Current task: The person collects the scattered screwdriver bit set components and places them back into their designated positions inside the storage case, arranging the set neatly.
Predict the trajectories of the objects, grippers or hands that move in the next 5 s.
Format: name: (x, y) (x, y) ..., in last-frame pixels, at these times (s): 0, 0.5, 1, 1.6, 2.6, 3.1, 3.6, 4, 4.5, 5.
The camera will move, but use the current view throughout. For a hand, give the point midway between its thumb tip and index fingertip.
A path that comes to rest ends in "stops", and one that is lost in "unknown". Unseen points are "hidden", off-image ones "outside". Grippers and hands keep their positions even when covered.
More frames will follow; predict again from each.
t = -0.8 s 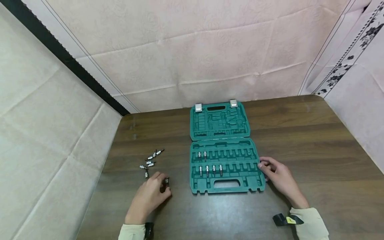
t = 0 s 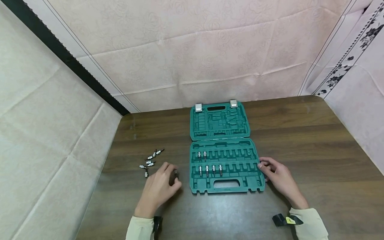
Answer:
chrome socket with black bit: (176, 173) (185, 170) (190, 165) (195, 163) (202, 159) (208, 157) (211, 155) (215, 154) stops
left hand: (176, 175) (185, 171) (189, 167) (194, 164) (204, 160) (207, 158) (210, 156) (214, 154) stops

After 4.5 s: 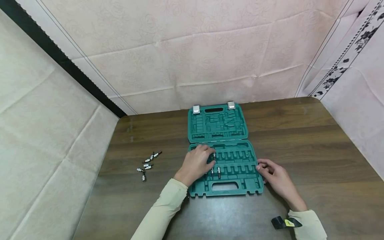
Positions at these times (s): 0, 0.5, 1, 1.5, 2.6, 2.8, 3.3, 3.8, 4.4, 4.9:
left hand: (214, 156) (214, 157) (214, 157) (214, 157) (210, 153) (202, 151) (183, 150) (166, 153) (153, 163) (147, 168)

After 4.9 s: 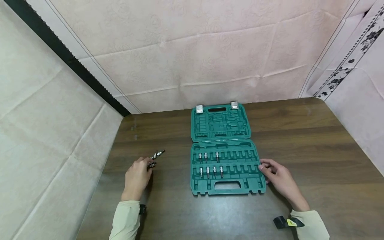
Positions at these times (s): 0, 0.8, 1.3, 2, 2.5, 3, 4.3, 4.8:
chrome socket with black bit: (152, 163) (153, 162) (154, 159) (161, 159) (166, 159) (174, 157) (197, 155) (205, 156)
left hand: (150, 166) (153, 165) (154, 160) (160, 159) (166, 161) (176, 159) (197, 156) (205, 157)

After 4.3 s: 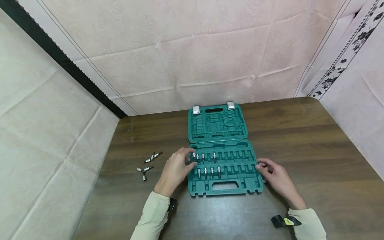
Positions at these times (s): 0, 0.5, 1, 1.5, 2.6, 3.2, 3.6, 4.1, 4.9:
chrome socket with black bit: (194, 156) (202, 156) (209, 156) (215, 155) (219, 156) stops
left hand: (194, 157) (203, 158) (209, 157) (216, 155) (221, 157) (221, 161) (222, 158) (207, 159) (168, 169)

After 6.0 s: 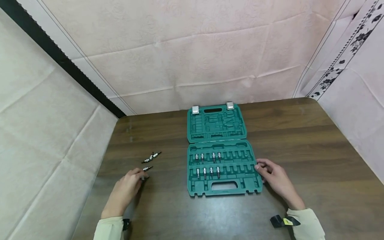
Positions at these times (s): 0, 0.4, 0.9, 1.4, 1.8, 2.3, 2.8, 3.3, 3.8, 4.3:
chrome socket with black bit: (143, 178) (144, 180) (146, 179) (154, 175) (164, 172) (175, 170) (185, 168) (199, 167) (207, 166) (213, 168)
left hand: (143, 180) (144, 182) (147, 179) (156, 175) (164, 173) (176, 172) (187, 170) (201, 168) (208, 168) (215, 170)

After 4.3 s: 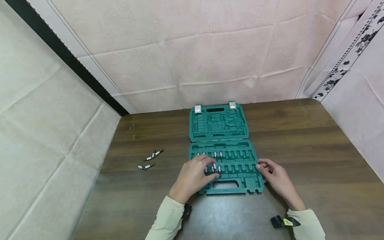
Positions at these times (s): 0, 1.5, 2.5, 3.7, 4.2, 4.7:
chrome socket with black bit: (215, 167) (227, 169) stops
left hand: (216, 169) (228, 170) (225, 173) (163, 149) (162, 155) (163, 153)

